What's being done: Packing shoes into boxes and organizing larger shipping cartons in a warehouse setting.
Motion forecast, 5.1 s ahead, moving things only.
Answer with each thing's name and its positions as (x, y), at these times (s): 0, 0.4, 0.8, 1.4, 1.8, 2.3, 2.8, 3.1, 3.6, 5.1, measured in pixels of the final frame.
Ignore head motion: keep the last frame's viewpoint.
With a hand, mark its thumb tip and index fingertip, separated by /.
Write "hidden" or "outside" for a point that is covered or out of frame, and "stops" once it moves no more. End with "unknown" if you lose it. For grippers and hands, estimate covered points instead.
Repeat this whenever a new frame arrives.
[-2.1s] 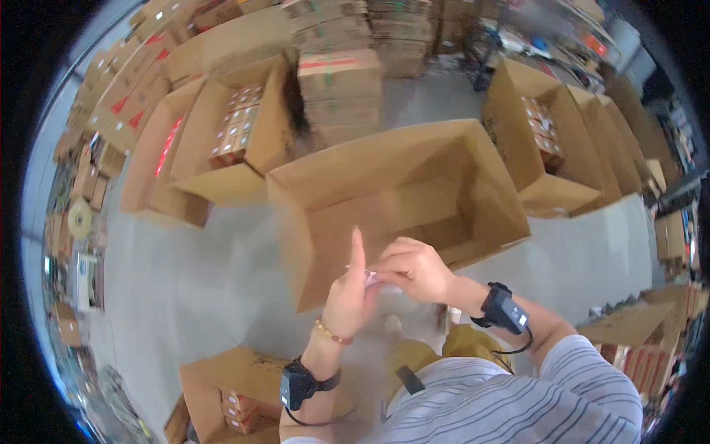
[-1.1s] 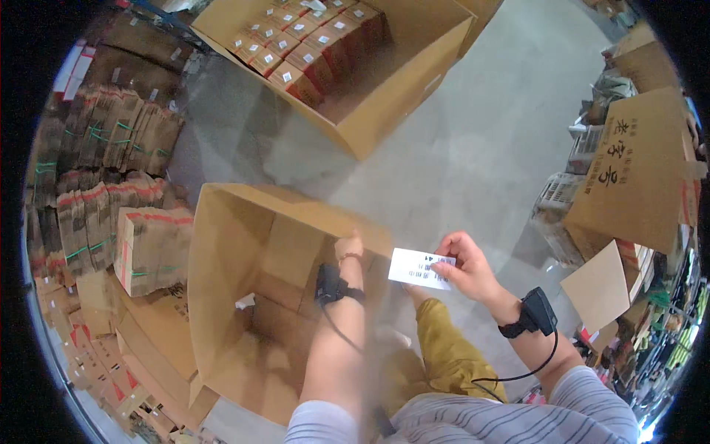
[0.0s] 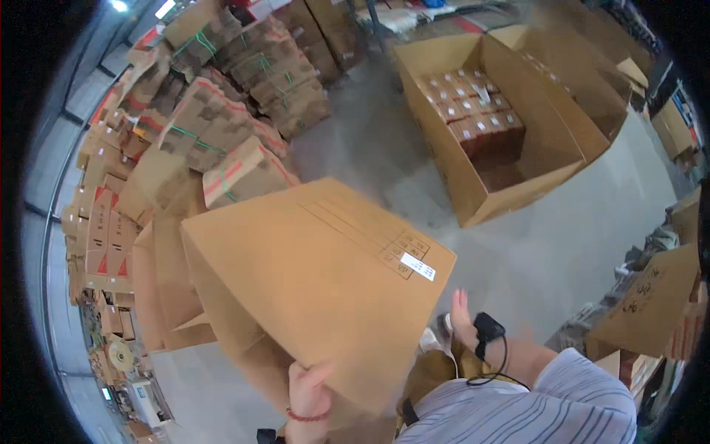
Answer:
large empty cardboard carton: (316, 286) (310, 250) (330, 161) (348, 147) (348, 147) hidden hidden hidden hidden hidden
white printed label: (417, 265) (402, 155) hidden hidden hidden hidden hidden hidden hidden hidden
left hand: (329, 364)/(326, 343) (337, 183)/(337, 177) (321, 96)/(313, 99) (367, 339)/(367, 334) (361, 251)/(361, 239) (479, 329)/(487, 321) (527, 442)/(529, 431) (563, 430)/(566, 423) outside/(600, 440) (628, 387)/(624, 389)
right hand: (445, 297)/(444, 291) (424, 219)/(413, 225) (436, 139)/(432, 145) (439, 243)/(439, 242) (500, 307)/(500, 307) outside outside outside outside (659, 394)/(657, 395)

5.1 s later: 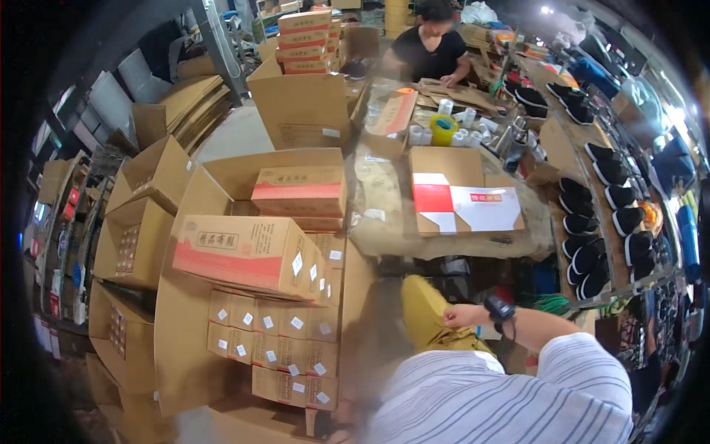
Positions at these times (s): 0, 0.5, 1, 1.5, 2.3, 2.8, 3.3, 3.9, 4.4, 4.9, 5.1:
orange, red and white shoe box: (464, 194) (464, 194) (453, 182) (461, 185) (469, 191) (503, 180) (478, 186) (479, 192) (486, 162) (472, 174) (472, 174)
left hand: (358, 381)/(361, 383) (392, 343)/(396, 343) (418, 233)/(400, 212) (416, 227)/(394, 204) (412, 217)/(401, 203) (446, 184)/(446, 166) (449, 182)/(442, 153) (460, 183)/(457, 160) (457, 178)/(454, 185) (472, 180)/(478, 177) (471, 165)/(471, 156)
right hand: (445, 325)/(447, 325) (477, 284)/(479, 285) (480, 210)/(483, 211) (477, 209)/(481, 208) (499, 234)/(510, 211) (540, 198)/(547, 177) (491, 182)/(491, 183) (502, 185)/(506, 169) (518, 189)/(519, 186) (465, 231)/(461, 213) (470, 234)/(466, 221)

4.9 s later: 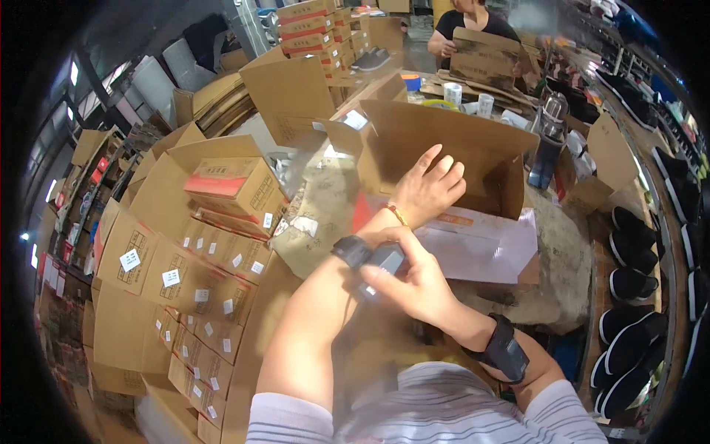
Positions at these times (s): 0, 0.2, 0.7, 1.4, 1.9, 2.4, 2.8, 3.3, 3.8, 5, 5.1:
orange, red and white shoe box: (444, 178) (444, 178) (444, 178) (444, 178) (444, 178) (444, 178) (444, 178) (450, 174) (454, 177) (446, 225) (443, 181)
pair of black slip-on shoes: (679, 186) (679, 186) (679, 186) (679, 186) (679, 186) (679, 186) (679, 186) (702, 261) (676, 207) (450, 135) (439, 173)
left hand: (451, 187)/(461, 181) (445, 158)/(444, 140) (425, 131)/(428, 133) (404, 130)/(409, 130) (516, 319)/(536, 313) (524, 332)/(548, 328) (532, 332)/(555, 330) (417, 213)/(420, 196) (458, 224)/(465, 200) (433, 242)/(446, 225) (433, 236)/(448, 221)
right hand: (367, 280)/(378, 241) (387, 288)/(392, 260) (399, 300)/(406, 263) (398, 306)/(394, 266) (439, 211)/(441, 210) (500, 183)/(485, 191) (474, 230)/(492, 229) unknown

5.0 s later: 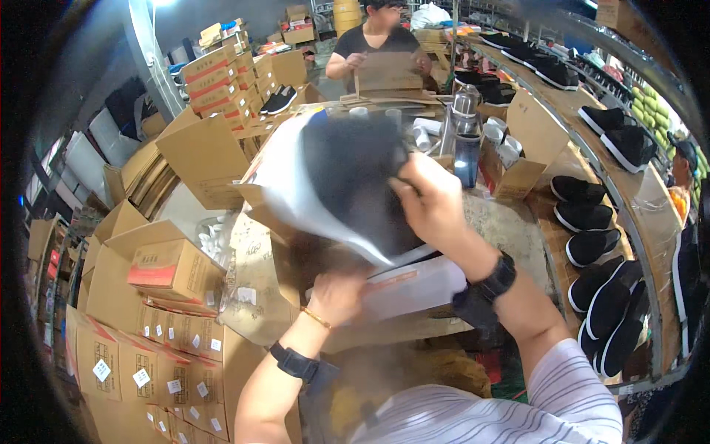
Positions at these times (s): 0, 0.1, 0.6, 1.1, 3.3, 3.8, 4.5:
orange, red and white shoe box: (372, 266) (355, 224) (363, 232) (371, 244) (181, 436) (181, 420) (184, 412)
orange, red and white shoe box: (405, 297) (405, 297) (405, 297) (405, 297) (405, 297) (405, 297) (387, 252)
pair of black slip-on shoes: (338, 186) (344, 224) (370, 249) (370, 249) hidden hidden hidden
left hand: (364, 285)/(372, 265) (362, 280)/(373, 261) (280, 244)/(273, 223) (298, 249)/(274, 221) (186, 443)/(188, 437) (210, 436)/(184, 424) (294, 318)/(273, 295)
right hand: (395, 193)/(393, 185) (381, 218)/(375, 212) (431, 181)/(432, 180) (423, 205)/(429, 176) (352, 361)/(347, 360) (385, 357)/(379, 358) (455, 308)/(474, 265)

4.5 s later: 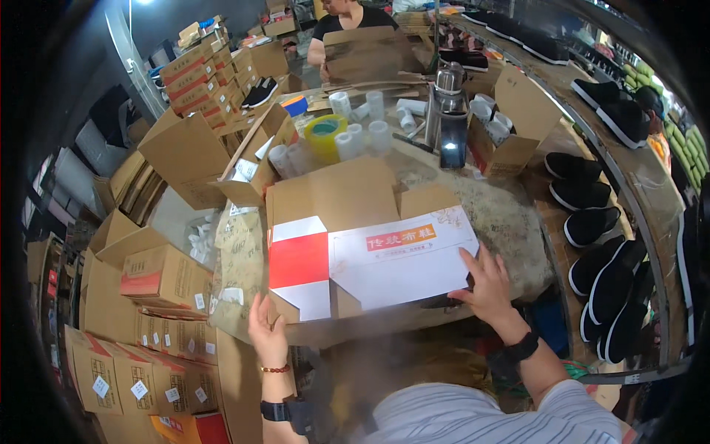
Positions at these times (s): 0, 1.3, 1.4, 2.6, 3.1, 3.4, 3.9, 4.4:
orange, red and white shoe box: (366, 244) (358, 227) (358, 229) (351, 219) (349, 210) (353, 239) (353, 239) (343, 221)
pair of black slip-on shoes: (693, 244) (693, 244) (693, 244) (678, 243) (631, 140) (514, 212) (475, 236) (342, 219)
left hand: (281, 317)/(257, 295) (304, 226)/(282, 186) (300, 226)/(282, 189) (331, 236)/(314, 207) (335, 257)/(345, 237) (408, 274)/(401, 222) (336, 259)/(348, 240) (356, 271)/(362, 254)
right hand: (447, 297)/(465, 250) (401, 191)/(410, 150) (399, 194)/(406, 150) (677, 234)/(686, 240) (621, 148)/(609, 143) (537, 228)/(519, 218) (497, 230)/(465, 215) (373, 220)/(354, 208)

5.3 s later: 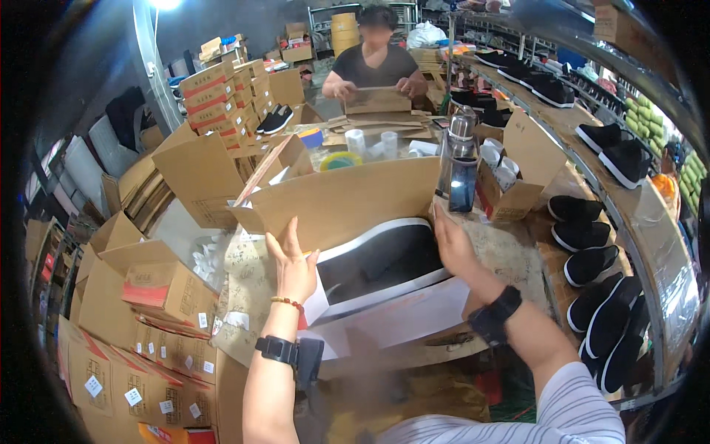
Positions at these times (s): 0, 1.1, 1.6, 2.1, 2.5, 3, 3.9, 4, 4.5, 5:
orange, red and white shoe box: (361, 244) (368, 277) (368, 272) (372, 277) (376, 272) (372, 311) (154, 434) (154, 437) (156, 443) (156, 443)
orange, red and white shoe box: (388, 327) (388, 327) (388, 327) (388, 327) (388, 327) (388, 327) (388, 327) (388, 327) (388, 327) (373, 285)
left hand: (317, 254)/(290, 218) (292, 287)/(301, 280) (352, 324)/(348, 267) (352, 327)/(352, 280) (350, 320)/(351, 280) (334, 364)/(270, 358) outside/(153, 440) outside/(152, 443) (277, 379)/(260, 358) (290, 345)/(264, 313)
right hand: (438, 221)/(434, 206) (439, 257)/(419, 222) (421, 284)/(395, 253) (428, 281)/(429, 240) (380, 312)/(371, 290) (461, 281)/(451, 259) (341, 407)/(326, 399) (348, 405)/(334, 397) (396, 346)/(386, 338) (458, 328)/(479, 286)

